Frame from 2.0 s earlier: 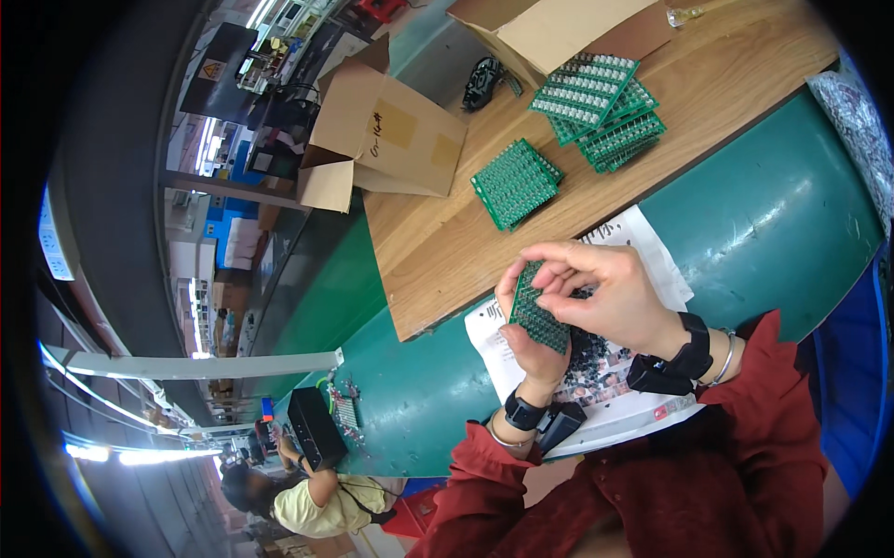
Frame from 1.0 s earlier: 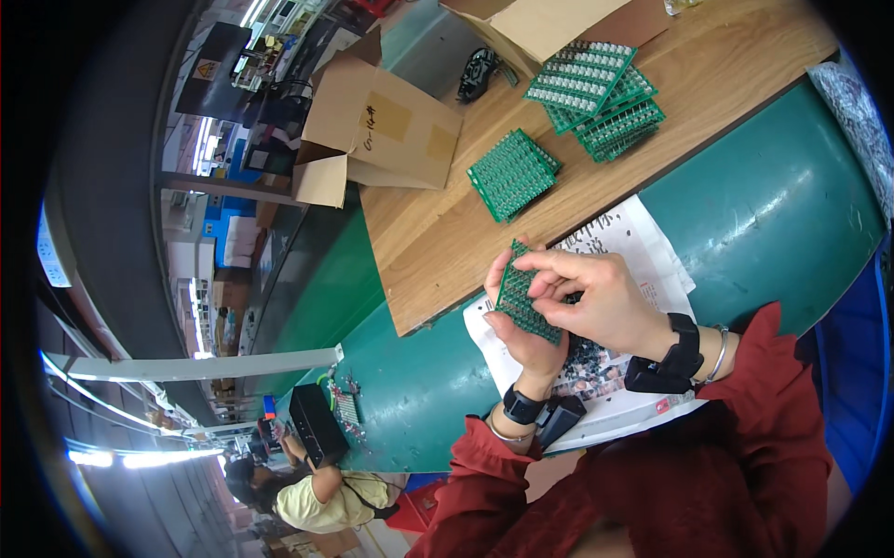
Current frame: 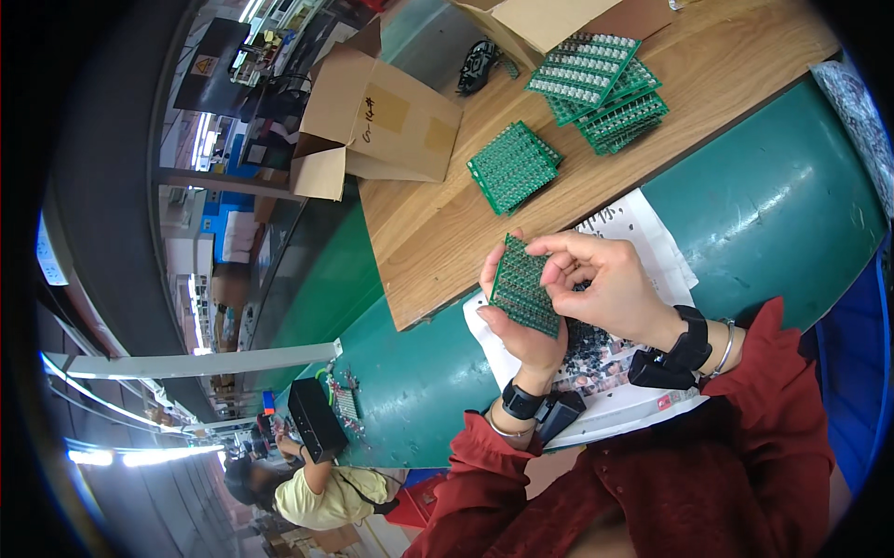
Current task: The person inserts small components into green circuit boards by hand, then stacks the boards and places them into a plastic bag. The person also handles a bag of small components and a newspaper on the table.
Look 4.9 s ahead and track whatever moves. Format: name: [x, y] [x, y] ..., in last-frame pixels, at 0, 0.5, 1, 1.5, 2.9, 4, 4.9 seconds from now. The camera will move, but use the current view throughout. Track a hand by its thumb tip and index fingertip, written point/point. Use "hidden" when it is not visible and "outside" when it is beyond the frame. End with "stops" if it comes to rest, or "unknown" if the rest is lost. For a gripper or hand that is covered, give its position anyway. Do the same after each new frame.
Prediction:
left hand: [473, 314]/[497, 244] [474, 314]/[499, 247] [462, 314]/[491, 247] [454, 312]/[486, 248] [463, 327]/[476, 251] [479, 328]/[485, 250] [505, 338]/[498, 252]
right hand: [552, 290]/[535, 256] [545, 300]/[528, 276] [548, 304]/[530, 278] [550, 303]/[535, 283] [550, 313]/[534, 292] [546, 303]/[529, 271] [545, 304]/[528, 275]

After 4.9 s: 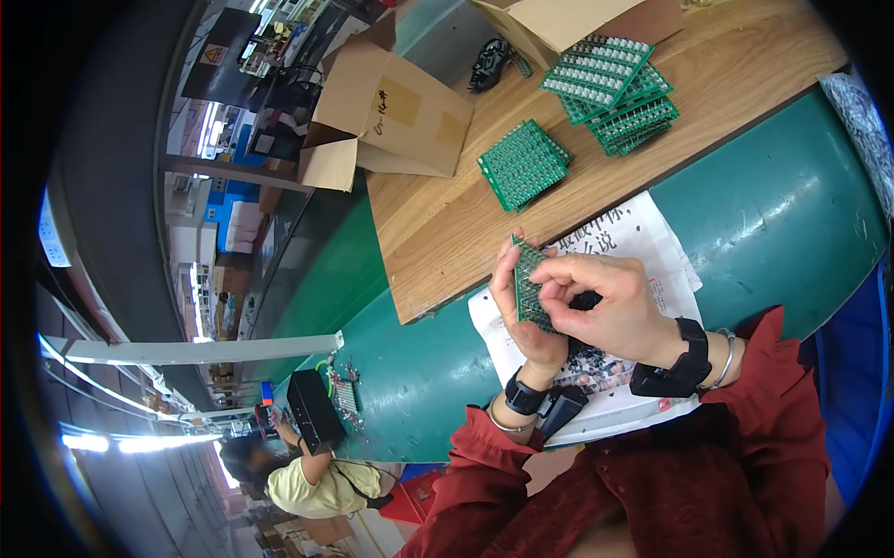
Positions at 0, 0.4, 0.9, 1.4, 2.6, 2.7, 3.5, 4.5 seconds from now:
green circuit board panel: [531, 286] [534, 286] [531, 288] [533, 279] [516, 282] [514, 282] [513, 279] [530, 277]
left hand: [512, 333]/[506, 249] [519, 332]/[515, 247] [478, 314]/[511, 238] [494, 316]/[514, 245] [464, 311]/[490, 243] [461, 309]/[487, 242] [465, 303]/[485, 241] [489, 286]/[505, 233]
right hand: [552, 302]/[536, 272] [550, 300]/[531, 259] [553, 293]/[534, 252] [552, 304]/[532, 273] [557, 302]/[536, 271] [558, 299]/[539, 267] [552, 317]/[535, 285] [560, 300]/[543, 259]

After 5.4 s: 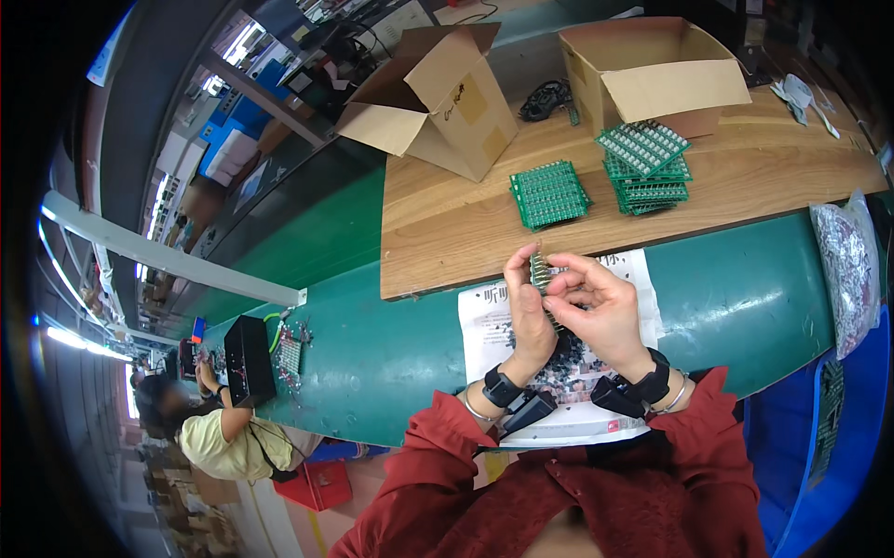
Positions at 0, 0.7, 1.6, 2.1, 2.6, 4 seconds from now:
green circuit board panel: [542, 282] [547, 285] [517, 251] [566, 185] [544, 192] [544, 192]
left hand: [514, 288]/[531, 248] [525, 289]/[535, 248] [542, 267]/[513, 205] [578, 208]/[558, 148] [467, 267]/[450, 238] [511, 431]/[517, 416]
right hand: [548, 303]/[549, 258] [553, 296]/[552, 259] [570, 278]/[564, 250] [566, 280]/[559, 261] [599, 271]/[597, 245] [614, 268]/[618, 244]

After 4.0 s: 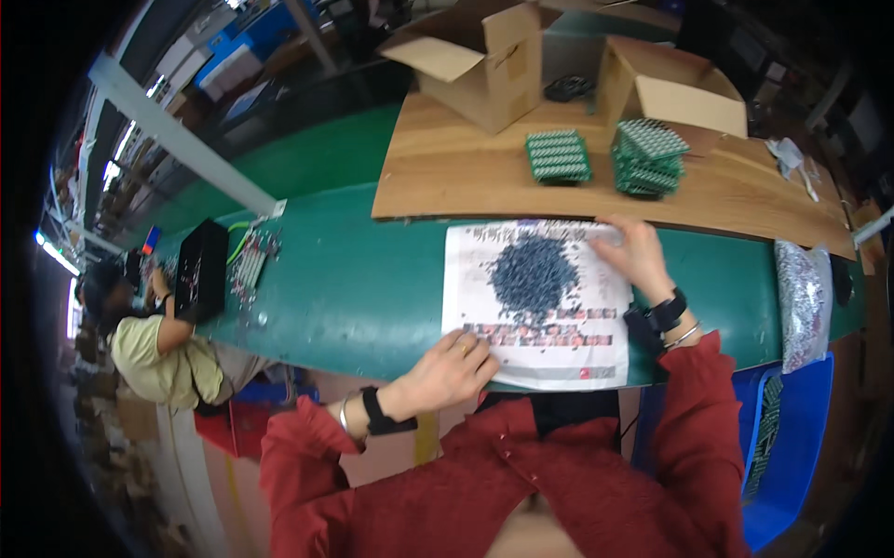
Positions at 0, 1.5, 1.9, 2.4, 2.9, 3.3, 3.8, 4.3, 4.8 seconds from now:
newspaper sheet: [536, 304] [551, 286] [546, 266] [617, 39] [641, 25] [664, 37] [667, 29] [668, 63] [654, 64]
left hand: [476, 374]/[486, 358] [468, 286]/[474, 279] [450, 266]/[459, 258] [535, 7]/[519, 0] outside [680, 4]/[674, 2] outside [643, 68]/[650, 67] [648, 83]/[639, 87]
right hand: [599, 238]/[605, 220] [684, 218]/[649, 211] [690, 224]/[659, 218] [669, 232]/[644, 235] [664, 237]/[640, 242] [656, 241]/[641, 244] [649, 243]/[639, 244] [642, 238]/[632, 240] [640, 224]/[626, 236]

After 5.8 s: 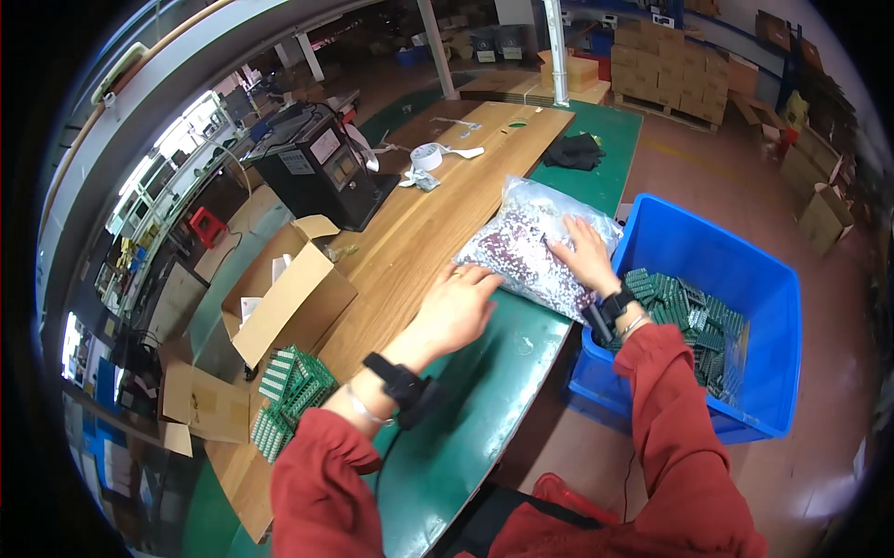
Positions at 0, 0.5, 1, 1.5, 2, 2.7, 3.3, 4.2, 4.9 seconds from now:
clear plastic bag of small components: [538, 248] [537, 265] [524, 292] [520, 298] [514, 296] [503, 316] [537, 322] [497, 328] [460, 329]
left hand: [486, 309]/[494, 281] [516, 280]/[489, 250] [484, 284]/[454, 260] [506, 359]/[491, 309] [494, 369]/[486, 350] [481, 374]/[478, 371] [542, 250]/[550, 234] [491, 243]/[504, 238] [472, 287]/[482, 273]
right hand: [548, 244]/[569, 212] [511, 320]/[542, 269] [545, 378]/[560, 350] [551, 362]/[558, 355] [537, 367]/[524, 352] [558, 289]/[555, 276] [576, 257]/[579, 261] [492, 220]/[476, 182] [465, 227]/[462, 204]

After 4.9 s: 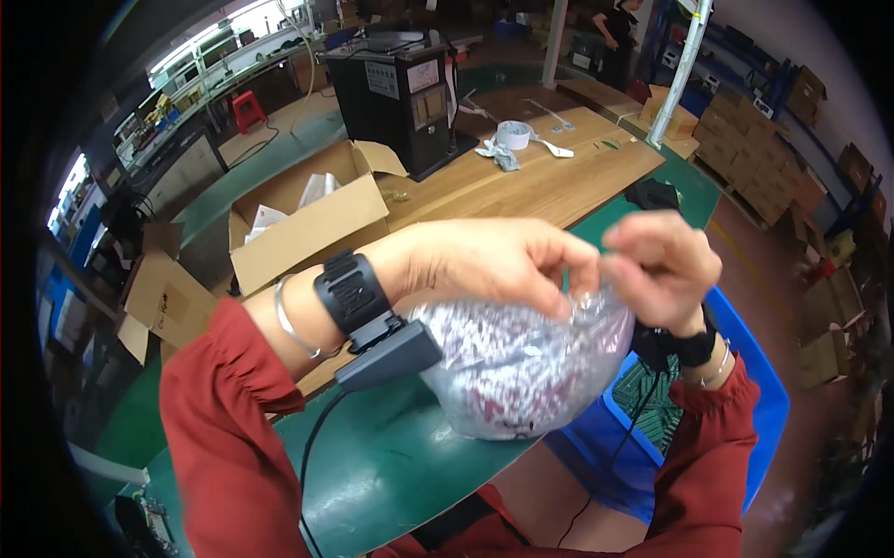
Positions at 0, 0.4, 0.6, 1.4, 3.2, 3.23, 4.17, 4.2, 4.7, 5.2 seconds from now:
clear plastic bag of small components: [522, 356] [490, 423] [503, 422] [512, 434] [497, 419] [495, 418] [496, 385] [493, 385] [498, 379] [501, 371]
left hand: [567, 323]/[578, 308] [599, 370]/[547, 364] [585, 380]/[532, 370] [552, 431]/[553, 405] [528, 409]/[519, 386] [528, 409]/[515, 384] [517, 369]/[531, 351] [519, 370]/[530, 353] [466, 376]/[472, 372] [515, 427]/[517, 413]
right hand: [593, 255]/[608, 231] [581, 399]/[625, 386] [599, 419]/[640, 414] [587, 429]/[604, 405] [566, 416]/[600, 399] [566, 418]/[599, 401] [544, 373]/[548, 354] [542, 372]/[548, 355] [591, 384]/[611, 378] [521, 435]/[543, 407]

